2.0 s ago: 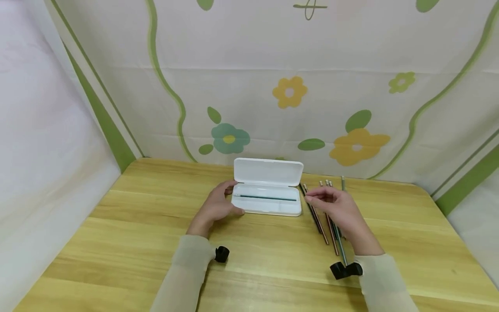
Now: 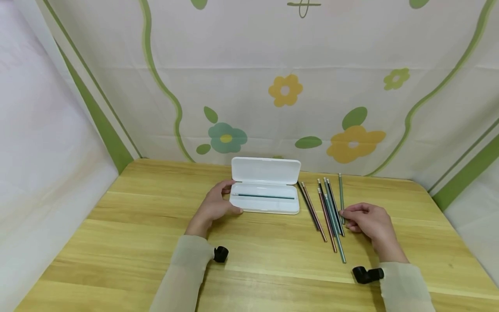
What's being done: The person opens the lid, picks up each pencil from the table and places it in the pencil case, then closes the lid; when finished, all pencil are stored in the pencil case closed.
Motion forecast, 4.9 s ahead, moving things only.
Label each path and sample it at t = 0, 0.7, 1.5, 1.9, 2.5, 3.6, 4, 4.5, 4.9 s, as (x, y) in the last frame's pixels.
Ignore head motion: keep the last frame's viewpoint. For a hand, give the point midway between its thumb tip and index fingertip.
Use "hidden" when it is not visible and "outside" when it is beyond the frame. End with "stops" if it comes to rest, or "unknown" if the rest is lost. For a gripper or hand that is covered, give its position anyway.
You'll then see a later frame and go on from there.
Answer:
light teal pencil: (342, 198) (342, 198) (344, 199) (346, 199) (345, 199) (347, 192) (347, 187) (335, 186) (331, 186)
right hand: (345, 214) (345, 213) (346, 214) (345, 214) (344, 213) (350, 208) (352, 205) (347, 204) (344, 204)

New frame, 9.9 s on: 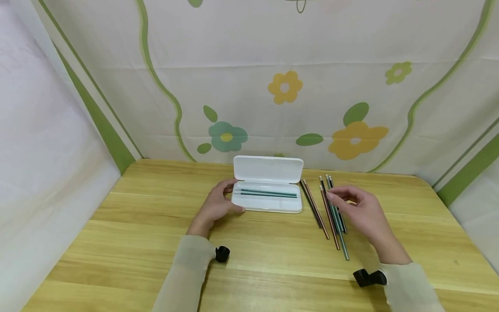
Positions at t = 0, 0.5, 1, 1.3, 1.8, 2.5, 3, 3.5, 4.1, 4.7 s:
dark blue pencil: (340, 212) (340, 212) (340, 212) (340, 212) (340, 212) (337, 206) (338, 206) (340, 207) (346, 201) (348, 189)
right hand: (331, 195) (349, 207) (344, 213) (343, 215) (343, 218) (343, 222) (343, 225) (344, 225) (350, 215) (354, 204)

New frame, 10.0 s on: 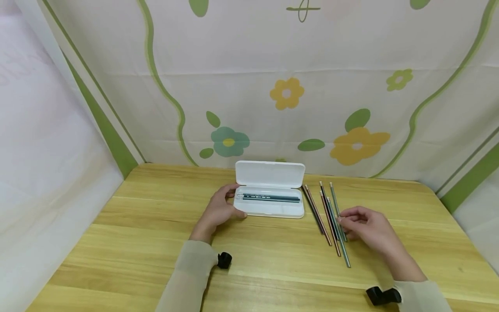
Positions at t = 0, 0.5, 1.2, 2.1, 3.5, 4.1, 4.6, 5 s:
teal pencil: (338, 211) (338, 211) (338, 211) (341, 215) (355, 196) (352, 189) (323, 182) (296, 186)
right hand: (340, 219) (344, 224) (345, 229) (347, 232) (376, 214) (373, 208) (346, 196) (322, 194)

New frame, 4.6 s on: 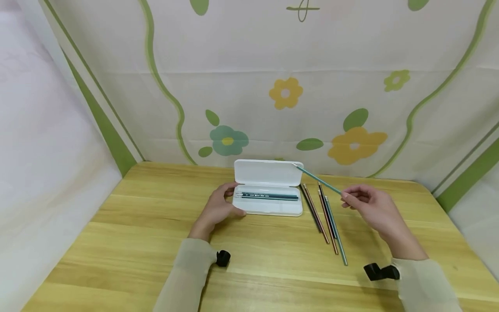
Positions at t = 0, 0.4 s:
teal pencil: (321, 181) (294, 185)
right hand: (344, 195) (320, 193)

